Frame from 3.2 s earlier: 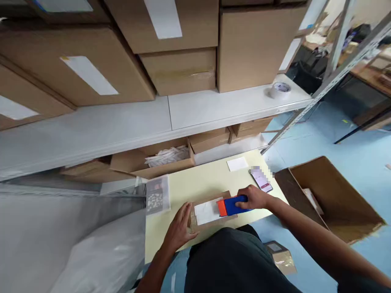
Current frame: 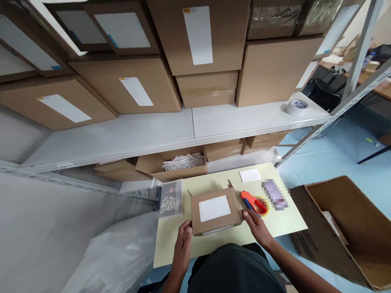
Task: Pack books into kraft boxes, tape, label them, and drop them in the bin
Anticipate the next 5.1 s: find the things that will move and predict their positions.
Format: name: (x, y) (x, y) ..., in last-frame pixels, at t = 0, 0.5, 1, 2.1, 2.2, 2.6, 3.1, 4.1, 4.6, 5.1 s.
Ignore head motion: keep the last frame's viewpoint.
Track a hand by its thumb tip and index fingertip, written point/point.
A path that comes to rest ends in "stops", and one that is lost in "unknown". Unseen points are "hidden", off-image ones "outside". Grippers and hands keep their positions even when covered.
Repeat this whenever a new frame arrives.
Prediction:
small kraft box with white labels: (216, 211) (211, 209) (210, 205) (207, 205) (207, 206) (210, 207) (208, 212) stops
book in translucent plastic wrap: (170, 199) (170, 199) (170, 199) (170, 199) (170, 199) (170, 199) (172, 194) (155, 200) (213, 201) (212, 204)
left hand: (189, 229)/(191, 220) (192, 230)/(190, 221) (181, 226)/(180, 213) (203, 217)/(198, 191) (205, 216)/(198, 190) (206, 215)/(199, 193) (180, 196)/(169, 194) (153, 206)/(149, 195) (203, 213)/(211, 200) (202, 218)/(207, 206)
right hand: (245, 213)/(239, 215) (240, 219)/(235, 215) (238, 211)/(235, 202) (224, 223)/(225, 226) (220, 222)/(222, 223) (222, 217)/(225, 197) (221, 219)/(225, 199) (221, 216)/(224, 197) (222, 217)/(231, 194) (222, 218)/(229, 194)

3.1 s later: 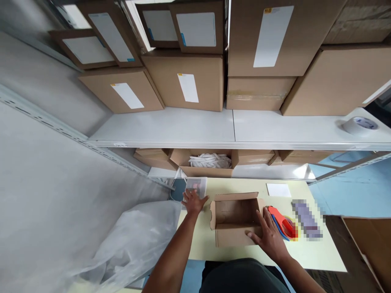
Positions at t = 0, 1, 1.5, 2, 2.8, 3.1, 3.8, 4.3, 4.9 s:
small kraft box with white labels: (236, 219) (233, 218) (236, 217) (237, 218) (240, 216) (239, 215) (237, 212) (239, 209) (246, 227)
orange and blue tape dispenser: (282, 224) (282, 224) (282, 224) (282, 224) (282, 224) (282, 224) (282, 224) (281, 221) (255, 223)
book in translucent plastic wrap: (196, 189) (189, 193) (243, 208) (243, 212) (240, 213) (240, 213) hidden hidden hidden
left hand: (207, 194)/(196, 189) (192, 200)/(187, 188) (233, 219)/(244, 208) (234, 224)/(239, 213) (222, 216)/(220, 204) (233, 242)/(231, 225) (229, 217)/(227, 208) (226, 210)/(223, 204) (230, 224)/(231, 216)
right hand: (251, 231)/(257, 210) (251, 227)/(255, 208) (251, 228)/(264, 206) (252, 230)/(261, 205) (265, 221)/(275, 205) (255, 241)/(252, 218) (254, 216)/(259, 201) (282, 230)/(281, 222) (261, 230)/(267, 228)

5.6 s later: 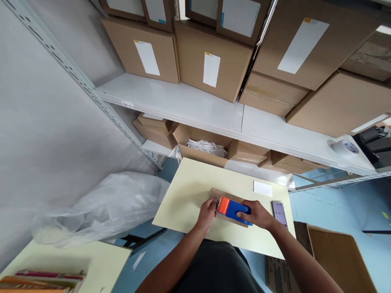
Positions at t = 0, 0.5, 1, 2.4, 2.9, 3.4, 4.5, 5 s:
small kraft box with white labels: (227, 209) (226, 209) (225, 209) (228, 203) (237, 204) stops
orange and blue tape dispenser: (235, 211) (230, 206) (228, 206) (251, 208) (263, 213) (279, 221) (270, 216) (272, 217)
left hand: (218, 198)/(218, 205) (207, 192)/(208, 198) (208, 196)/(209, 198) (223, 207)/(222, 186) (234, 220)/(239, 194) (235, 219)/(241, 195) (233, 219)/(242, 202) (234, 220)/(240, 202)
right hand: (238, 213)/(241, 213) (230, 207)/(235, 208) (227, 206)/(233, 206) (247, 209)/(254, 212) (259, 214)/(264, 216) (277, 223)/(281, 223) (265, 222)/(263, 215) unknown

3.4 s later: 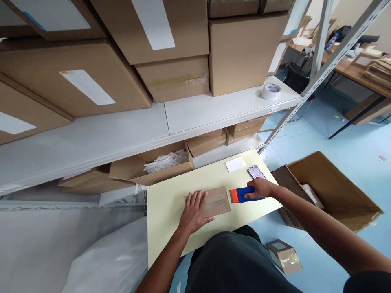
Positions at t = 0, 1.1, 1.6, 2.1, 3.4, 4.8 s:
small kraft box with white labels: (210, 203) (209, 205) (208, 206) (208, 206) (204, 206) (190, 202)
orange and blue tape dispenser: (246, 195) (244, 190) (244, 191) (244, 191) (244, 191) (236, 194)
left hand: (214, 217)/(208, 192) (212, 218)/(211, 198) (213, 219)/(210, 199) (214, 220)/(210, 200) (195, 222)/(179, 205) (179, 220)/(181, 229)
right hand: (246, 197)/(251, 193) (243, 198)/(241, 192) unknown

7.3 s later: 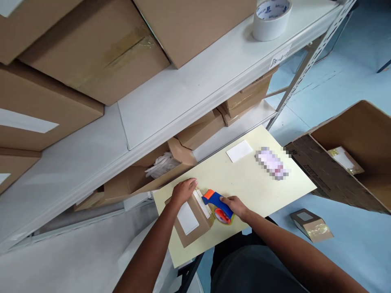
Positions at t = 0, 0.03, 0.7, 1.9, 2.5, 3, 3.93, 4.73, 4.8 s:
small kraft box with white labels: (190, 216) (190, 217) (189, 224) (197, 223) (200, 220) (204, 220) (201, 218) (197, 220) (197, 220)
orange and blue tape dispenser: (219, 206) (219, 207) (233, 244) (243, 245) (250, 234) (238, 223) (240, 221) (235, 241) (234, 243)
left hand: (196, 183)/(197, 182) (194, 183)/(196, 183) (187, 187)/(189, 191) (201, 196)/(199, 194) (222, 219)/(223, 205) (207, 192)/(207, 190) (223, 214)/(226, 208) (201, 192)/(204, 189) (201, 193)/(204, 189)
right hand: (219, 197)/(222, 207) (220, 197)/(222, 207) (233, 228)/(229, 235) (246, 229)/(241, 240) (252, 220)/(246, 229) (243, 212)/(237, 219) (245, 212)/(239, 218) unknown

